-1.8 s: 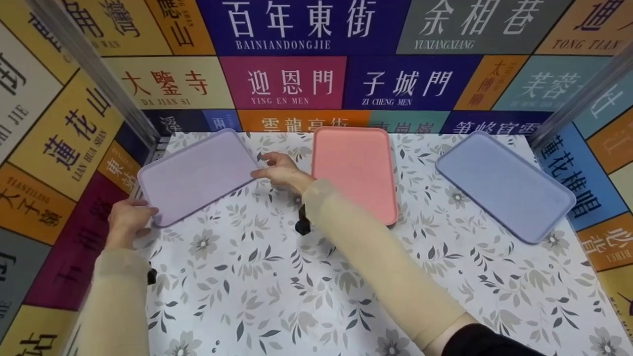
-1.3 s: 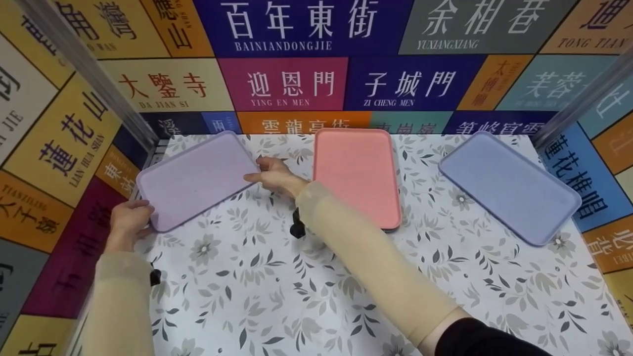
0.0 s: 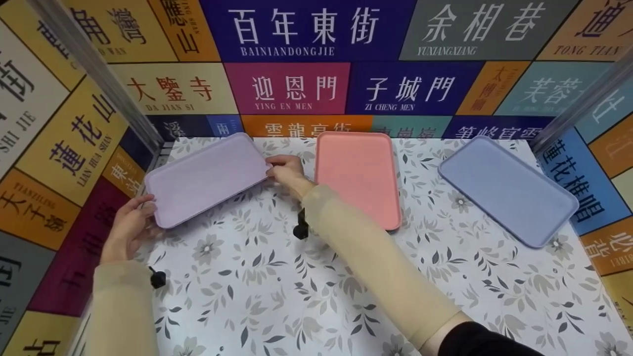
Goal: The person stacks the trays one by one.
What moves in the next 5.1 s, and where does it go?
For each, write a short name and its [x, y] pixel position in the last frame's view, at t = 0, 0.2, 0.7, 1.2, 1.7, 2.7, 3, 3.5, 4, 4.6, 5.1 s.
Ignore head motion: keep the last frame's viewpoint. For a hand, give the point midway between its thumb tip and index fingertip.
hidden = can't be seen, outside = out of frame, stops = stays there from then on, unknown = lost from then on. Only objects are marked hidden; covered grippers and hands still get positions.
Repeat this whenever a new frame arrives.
lilac purple tray: [208, 180] [210, 178] [214, 171] [227, 168] [237, 167] [232, 192] [235, 192] [247, 191] [274, 179] [328, 175] [357, 179]
left hand: [165, 196] [167, 195] [169, 189] [186, 189] [195, 191] [201, 172] [206, 172] [214, 182] [238, 174] [292, 171] [320, 173]
right hand: [273, 163] [277, 162] [279, 159] [268, 170] [275, 171] [282, 181] [287, 180] [300, 173] [324, 160] [375, 158] [401, 165]

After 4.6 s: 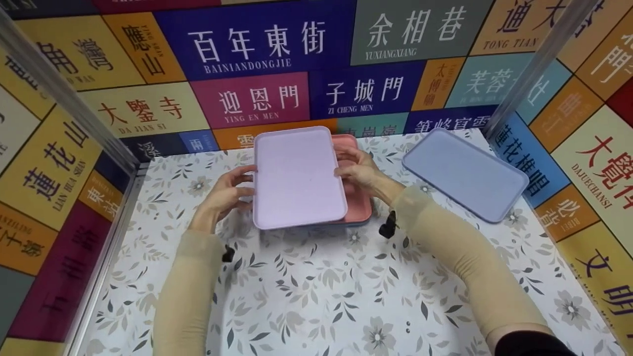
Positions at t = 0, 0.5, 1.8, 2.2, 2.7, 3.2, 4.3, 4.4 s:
lilac purple tray: [298, 176] [326, 177] stops
left hand: [263, 176] [291, 175] [301, 171] [316, 166] [346, 162] [375, 154] [415, 157] [417, 157]
right hand: [340, 156] [365, 161] [369, 178] [380, 178] [412, 172] [466, 170] [513, 200] [513, 201]

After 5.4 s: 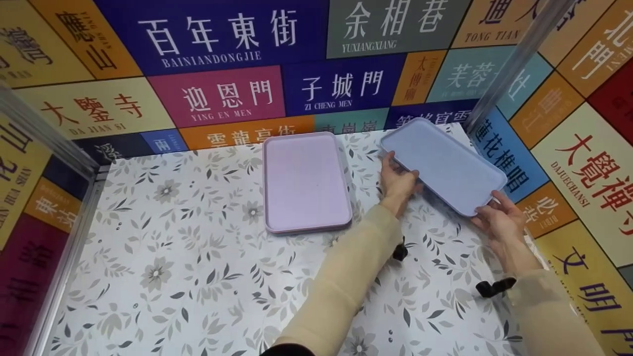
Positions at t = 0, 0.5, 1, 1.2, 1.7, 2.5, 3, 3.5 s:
light blue tray: [443, 165] [436, 168] [437, 173] [437, 178] [415, 176] [329, 172] [302, 176] hidden
left hand: [411, 159] [403, 165] [397, 160] [394, 160] [371, 151] [291, 154] [267, 159] unknown
right hand: [487, 195] [481, 195] [496, 173] [481, 168] [459, 163] [374, 157] [346, 159] unknown

